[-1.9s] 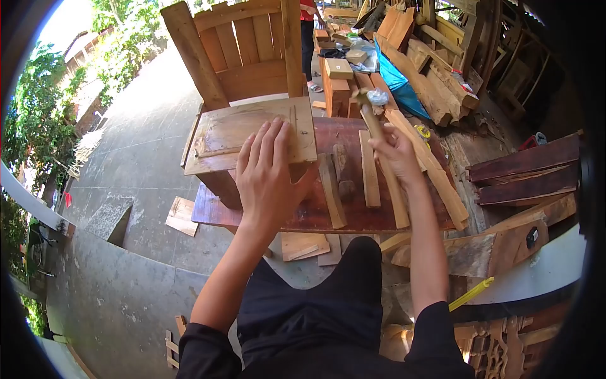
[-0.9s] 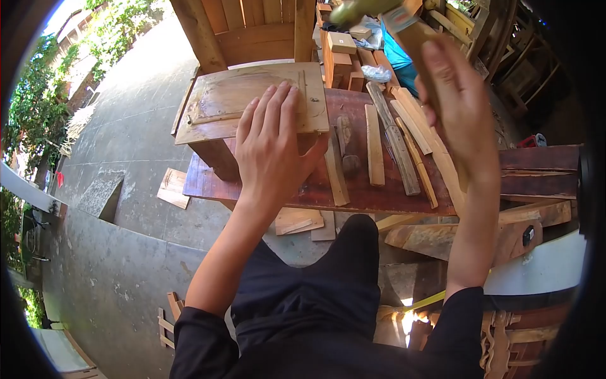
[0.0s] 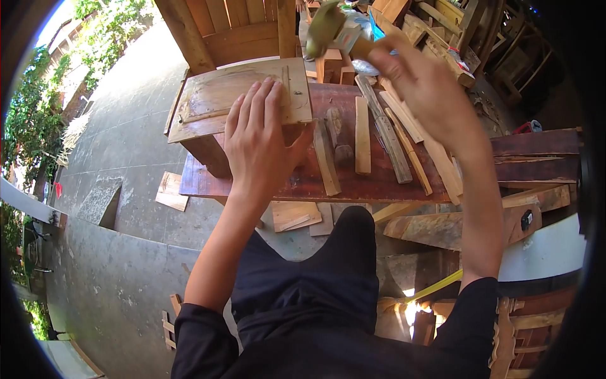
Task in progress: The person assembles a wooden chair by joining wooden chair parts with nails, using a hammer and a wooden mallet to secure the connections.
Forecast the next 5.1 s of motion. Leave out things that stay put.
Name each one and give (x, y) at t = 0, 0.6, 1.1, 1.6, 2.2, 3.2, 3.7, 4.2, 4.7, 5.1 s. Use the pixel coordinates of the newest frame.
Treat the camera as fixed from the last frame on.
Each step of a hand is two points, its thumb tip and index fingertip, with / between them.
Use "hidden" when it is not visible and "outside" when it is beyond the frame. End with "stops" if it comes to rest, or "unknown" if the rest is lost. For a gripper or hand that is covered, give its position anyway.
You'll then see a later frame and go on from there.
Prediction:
claw hammer with wooden handle: (362, 47) (407, 21) (400, 91) (392, 152) stops
left hand: (306, 121)/(282, 83) (306, 122)/(280, 84) (305, 124)/(281, 86) (308, 124)/(285, 85) (309, 123)/(286, 85) (309, 165)/(279, 138) (310, 158)/(288, 139) (306, 158)/(284, 135) (302, 159)/(281, 132) (302, 158)/(282, 137)
right hand: (381, 53)/(377, 44) (407, 26)/(404, 32) (403, 91)/(398, 99) (390, 154)/(392, 154) (384, 162)/(398, 151) (383, 161)/(396, 152) (384, 161)/(396, 153) (382, 162)/(393, 156) stops

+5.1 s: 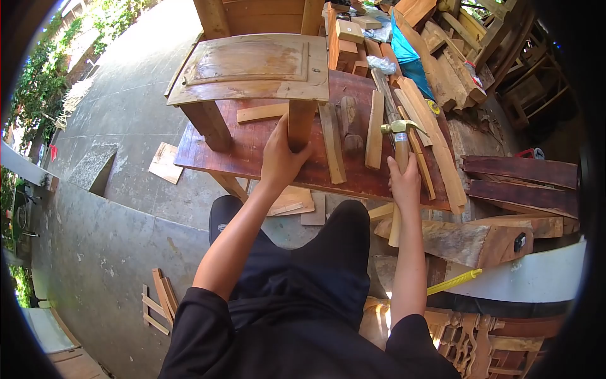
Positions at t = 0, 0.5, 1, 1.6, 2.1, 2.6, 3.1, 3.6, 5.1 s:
left hand: (310, 142)/(292, 117) (292, 108)/(282, 91) (301, 100)/(294, 82) (309, 103)/(303, 89) (289, 105)/(295, 93) (287, 102)/(294, 90) (301, 93)/(308, 93) (300, 95)/(308, 95) (291, 97)/(300, 89)

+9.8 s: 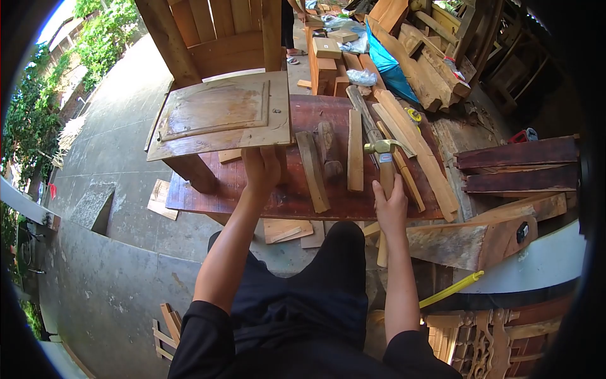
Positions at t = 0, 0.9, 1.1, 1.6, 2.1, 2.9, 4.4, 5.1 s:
claw hammer with wooden handle: (387, 172) (387, 172) (386, 173) (386, 173) (315, 228) (300, 217) (419, 155) (398, 150)
left hand: (265, 138)/(273, 131) (265, 136)/(273, 131) (267, 137)/(273, 132) (296, 145)/(278, 135) (291, 148)/(278, 137) (291, 147)/(277, 138) (290, 143)/(278, 137) (231, 180)/(216, 158)
right hand: (376, 181)/(387, 173) (376, 181)/(387, 175) (377, 181)/(388, 174) (387, 176)/(381, 176) (324, 225)/(312, 210) (319, 209)/(295, 202) (423, 166)/(406, 143) (395, 167)/(385, 152)

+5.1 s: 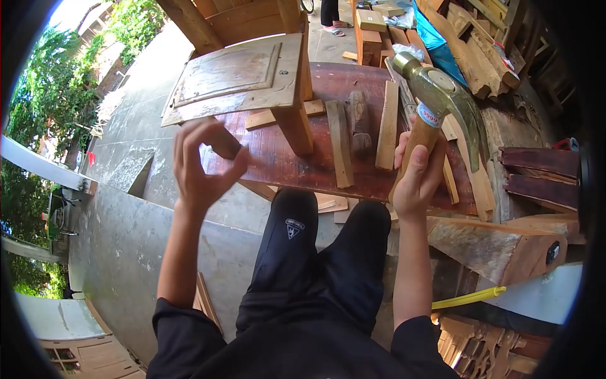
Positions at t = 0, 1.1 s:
claw hammer with wooden handle: (427, 125) (400, 123)
left hand: (239, 147)/(217, 124) (241, 108)/(253, 72)
right hand: (420, 146)/(413, 127) (394, 147)/(393, 129)

